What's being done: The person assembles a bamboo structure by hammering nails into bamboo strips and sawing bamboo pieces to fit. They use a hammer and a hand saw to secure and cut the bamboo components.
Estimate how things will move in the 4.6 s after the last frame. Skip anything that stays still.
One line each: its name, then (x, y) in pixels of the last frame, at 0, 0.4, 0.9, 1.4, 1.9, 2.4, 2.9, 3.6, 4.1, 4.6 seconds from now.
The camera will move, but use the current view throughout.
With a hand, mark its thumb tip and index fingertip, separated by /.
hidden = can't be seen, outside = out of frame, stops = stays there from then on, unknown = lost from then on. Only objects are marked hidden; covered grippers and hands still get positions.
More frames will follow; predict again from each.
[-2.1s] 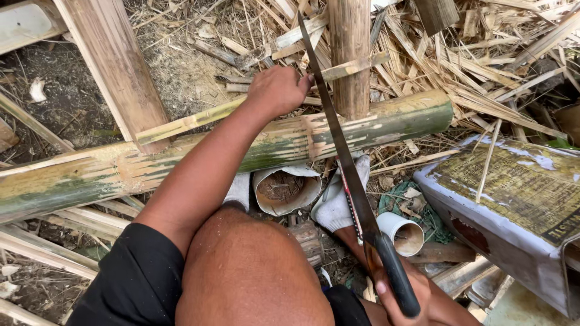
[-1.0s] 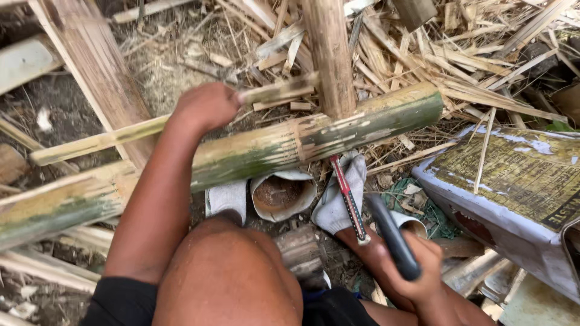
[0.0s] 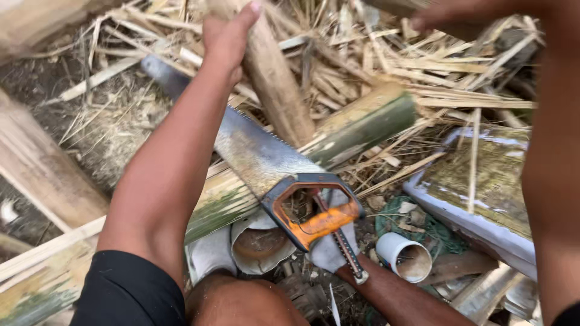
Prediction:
hand saw with orange and black handle: (258, 161) (258, 161) (260, 203) (393, 256) (355, 231) (355, 231) (390, 209) (371, 306) outside outside
thin split bamboo strip: (136, 213) (136, 213) (136, 213) (136, 213) (136, 213) (165, 203) (174, 231) (215, 240) (220, 238) (214, 247)
short weathered bamboo log: (412, 76) (461, 139) (391, 275) stops
left hand: (252, 14)/(238, 14) (203, 74)/(203, 66) (218, 228)/(196, 200) (218, 239)/(196, 199) (221, 234)/(199, 193) (214, 216)/(200, 191) (201, 215)/(201, 203) (229, 232)/(232, 223) (244, 221)/(239, 212) (243, 228)/(246, 217)

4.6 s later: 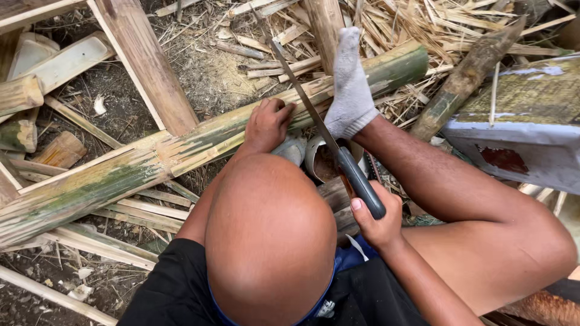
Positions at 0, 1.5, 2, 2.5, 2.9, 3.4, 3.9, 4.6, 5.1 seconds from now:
hand saw with orange and black handle: (324, 134) (316, 122) (324, 138) (332, 142) (305, 96) (336, 155) (306, 116) (327, 149) (322, 133)
thin split bamboo strip: (267, 122) (263, 129) stops
right hand: (354, 198)/(357, 196) (384, 202)/(379, 212) (393, 231)/(388, 235) (395, 215)/(393, 228) (369, 185)/(364, 193) (408, 256)/(398, 254) (377, 205)/(377, 214) (415, 245)/(406, 249) (405, 228)/(402, 236)

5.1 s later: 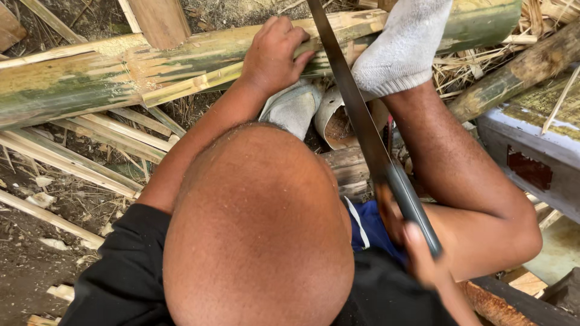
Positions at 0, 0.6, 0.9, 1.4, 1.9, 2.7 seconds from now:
hand saw with orange and black handle: (362, 122) (382, 159) (371, 146) (381, 164) (364, 116) (363, 107)
thin split bamboo strip: (266, 60) (262, 64) (259, 67) (272, 71) (268, 65) (264, 68)
left hand: (309, 55)/(302, 41) (305, 59)/(298, 45) (307, 61)/(298, 49) (311, 64)/(302, 52) (312, 65)/(302, 56) (301, 65)/(294, 54)
right hand: (413, 226)/(404, 229) (442, 283)/(423, 277) (428, 259)/(414, 264) (410, 206)/(404, 219) (413, 214)/(401, 221) (407, 195)/(395, 198)

